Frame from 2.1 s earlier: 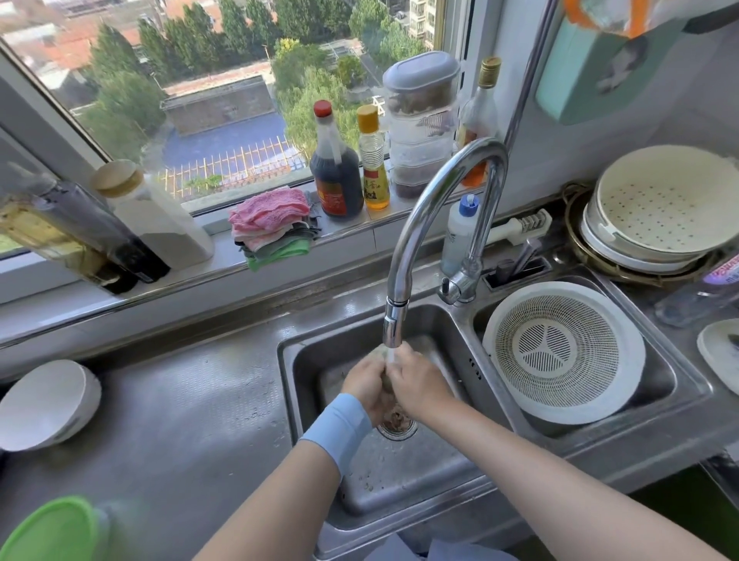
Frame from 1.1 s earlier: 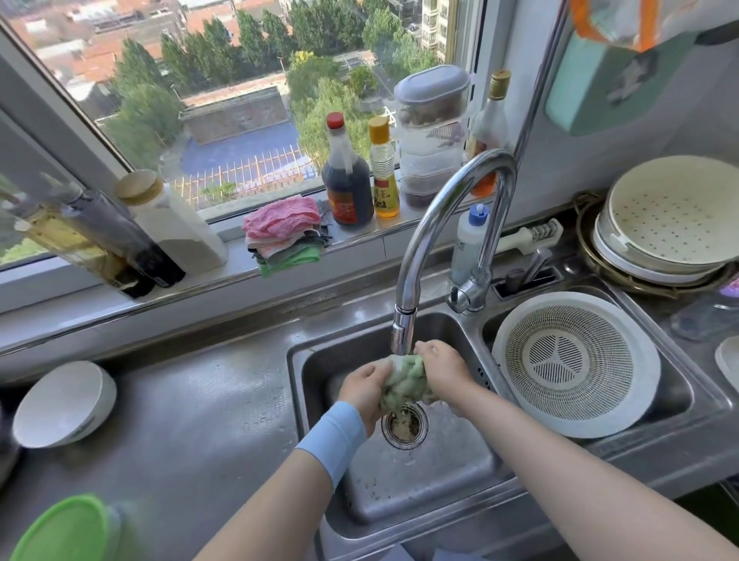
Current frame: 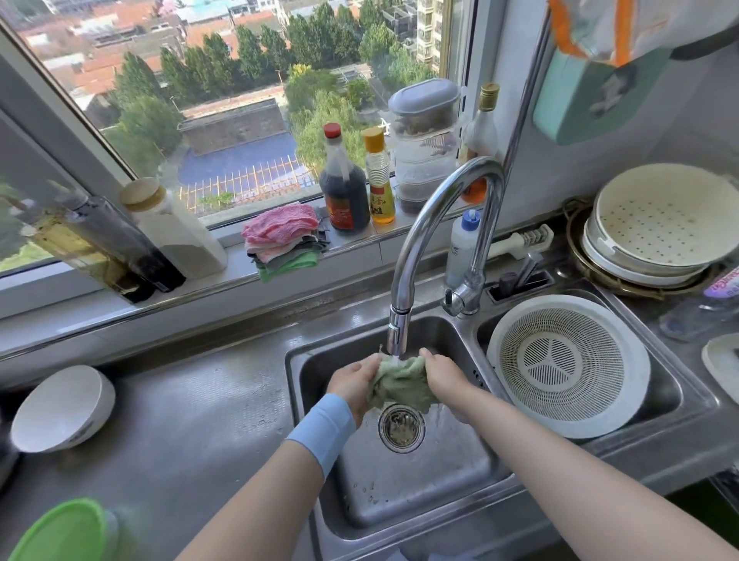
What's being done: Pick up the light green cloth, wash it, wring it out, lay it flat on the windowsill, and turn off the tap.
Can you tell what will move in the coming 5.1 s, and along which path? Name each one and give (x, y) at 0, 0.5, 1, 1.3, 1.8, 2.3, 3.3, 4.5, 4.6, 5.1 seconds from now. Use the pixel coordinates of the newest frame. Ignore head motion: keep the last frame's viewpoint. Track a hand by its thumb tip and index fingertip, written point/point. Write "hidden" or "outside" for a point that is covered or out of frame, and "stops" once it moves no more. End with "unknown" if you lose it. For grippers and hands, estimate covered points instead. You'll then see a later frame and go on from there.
light green cloth: (401, 382) (407, 389) (395, 377) (395, 395) (400, 376) (402, 407) (392, 367) (390, 409) (390, 408) (398, 395)
left hand: (381, 361)/(388, 365) (396, 380)/(398, 370) (391, 391)/(393, 385) (375, 362)/(371, 390) (399, 374)/(409, 369) (397, 389)/(405, 370) (383, 356)/(396, 364) (387, 370)/(393, 386) (387, 369)/(400, 381) (407, 401)/(406, 403)
right hand: (423, 350)/(416, 367) (410, 377)/(403, 367) (419, 358)/(405, 367) (407, 359)/(407, 367) (412, 386)/(402, 372) (391, 361)/(383, 367) (382, 368)/(389, 375) (391, 386)/(383, 358) (387, 387)/(378, 354) (391, 356)/(409, 383)

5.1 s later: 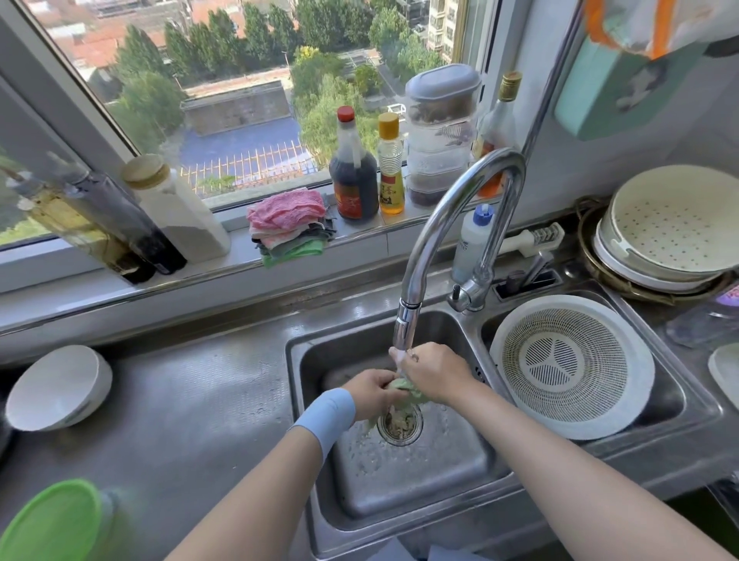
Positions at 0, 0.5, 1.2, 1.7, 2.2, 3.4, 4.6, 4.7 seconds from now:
light green cloth: (401, 390) (399, 378) (412, 377) (420, 377) (402, 374) (388, 367) (330, 369) (338, 364)
left hand: (409, 396)/(408, 398) (404, 359)/(417, 354) (401, 374)/(390, 365) (408, 356)/(408, 363) (372, 368)/(367, 372) (365, 340)/(368, 348) (298, 330)/(289, 348) (297, 315)/(283, 327)
right hand: (396, 350)/(412, 378) (403, 353)/(408, 375) (396, 350)/(392, 355) (414, 373)/(412, 375) (423, 360)/(438, 367) (412, 363)/(413, 371) (342, 297)/(367, 321) (346, 284)/(370, 314)

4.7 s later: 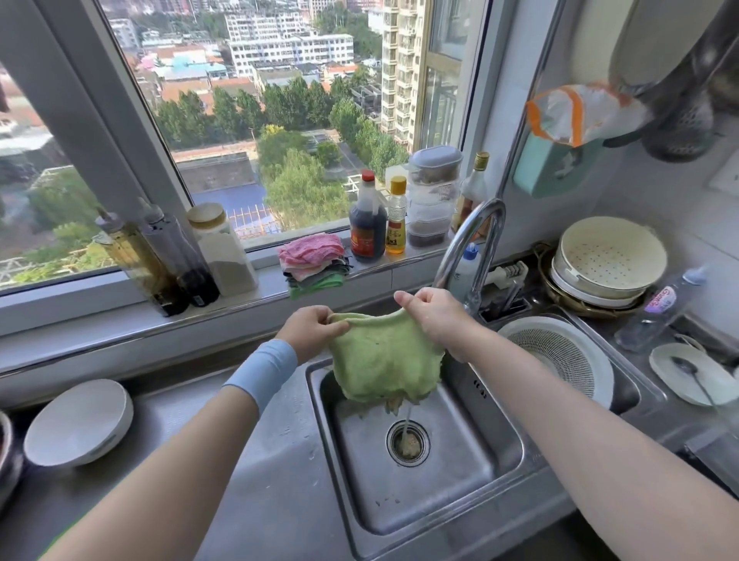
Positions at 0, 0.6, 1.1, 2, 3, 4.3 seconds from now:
light green cloth: (386, 357) (378, 366) (405, 398) (426, 394) (411, 393) hidden
left hand: (346, 324)/(333, 335) (372, 348)/(380, 334) (382, 378)/(381, 383) (415, 389)/(429, 388) (399, 385)/(420, 385) (428, 384)/(432, 371)
right hand: (395, 291)/(412, 313) (397, 386)/(397, 372) (416, 391)/(413, 392) (427, 372)/(429, 390) (411, 399)/(413, 396) (424, 365)/(423, 387)

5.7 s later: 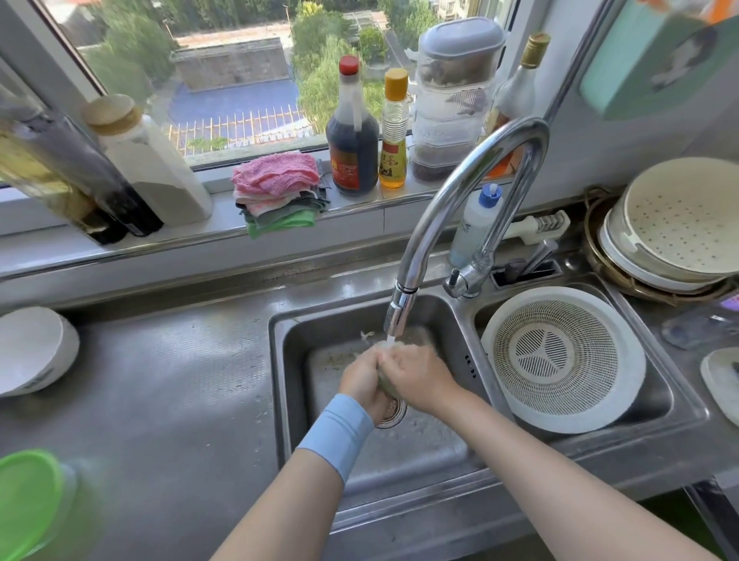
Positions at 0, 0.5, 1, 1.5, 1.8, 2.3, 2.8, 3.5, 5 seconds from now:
light green cloth: hidden (384, 392) (321, 354) (301, 327) (271, 331) (275, 341) hidden hidden (271, 276)
left hand: (389, 348)/(398, 349) (371, 367)/(381, 347) (295, 333)/(308, 305) (297, 349)/(311, 342) (283, 290)/(308, 307) (296, 384)/(295, 375) (306, 367)/(315, 314) (303, 344)/(326, 316) (242, 271)/(258, 261)
right hand: (384, 351)/(383, 371) (401, 379)/(398, 383) (341, 375)/(326, 356) (333, 336)/(306, 302) (277, 333)/(260, 315) (315, 342)/(240, 287) (330, 345)/(321, 309) (313, 374)/(311, 372) (263, 262)/(269, 247)

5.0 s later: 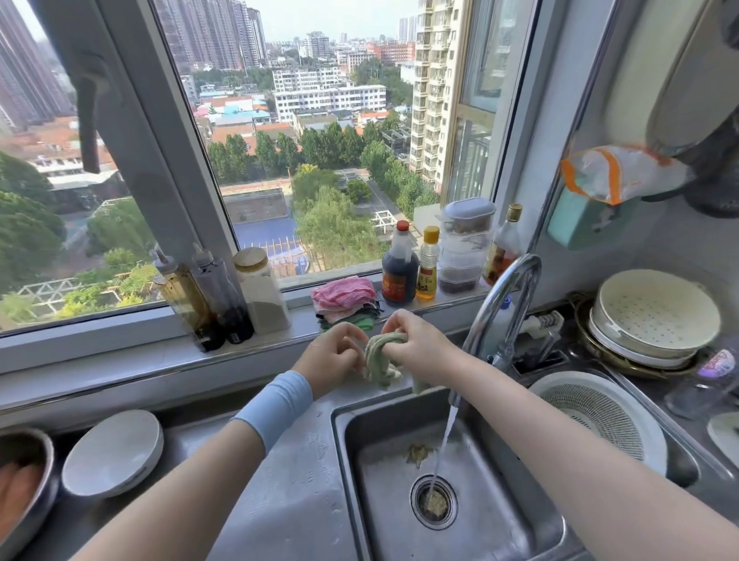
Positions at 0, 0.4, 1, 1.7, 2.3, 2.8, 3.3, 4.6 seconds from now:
light green cloth: (382, 356) (369, 366) (355, 355) (396, 349) (366, 355) (357, 358) (361, 332) (344, 305)
left hand: (358, 355)/(370, 347) (370, 346)/(373, 332) (371, 346)/(362, 354) (355, 316)/(363, 322) (315, 360)/(309, 365) (324, 372)/(325, 336) (312, 313)/(315, 318) (317, 290)/(321, 288)
right hand: (381, 346)/(383, 336) (373, 324)/(375, 331) (375, 331)/(372, 325) (359, 313)/(372, 301) (404, 295)/(404, 298) (399, 344)/(390, 319) (389, 286)/(404, 297) (365, 274)/(366, 279)

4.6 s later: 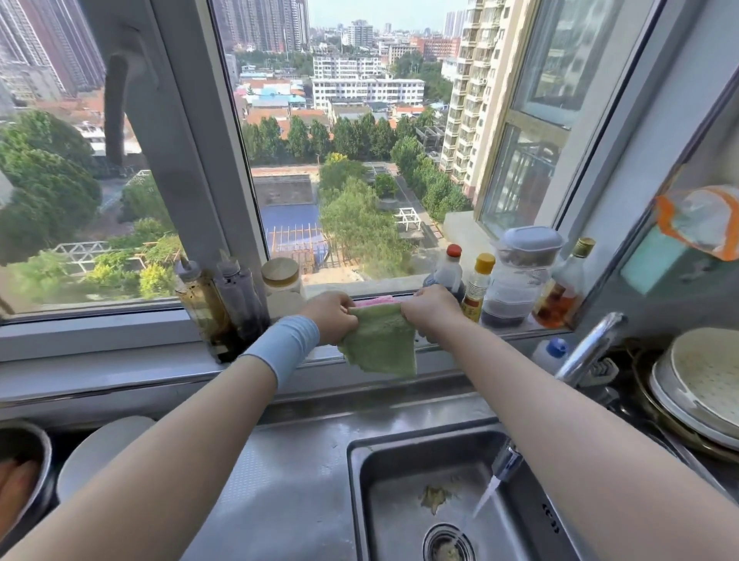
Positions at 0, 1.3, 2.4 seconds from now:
light green cloth: (380, 339) (376, 324) (376, 324)
left hand: (352, 319)/(355, 315) (447, 419)/(439, 386) (523, 417)/(520, 412)
right hand: (409, 307)/(409, 312) (450, 438)/(438, 420) (533, 403)/(532, 406)

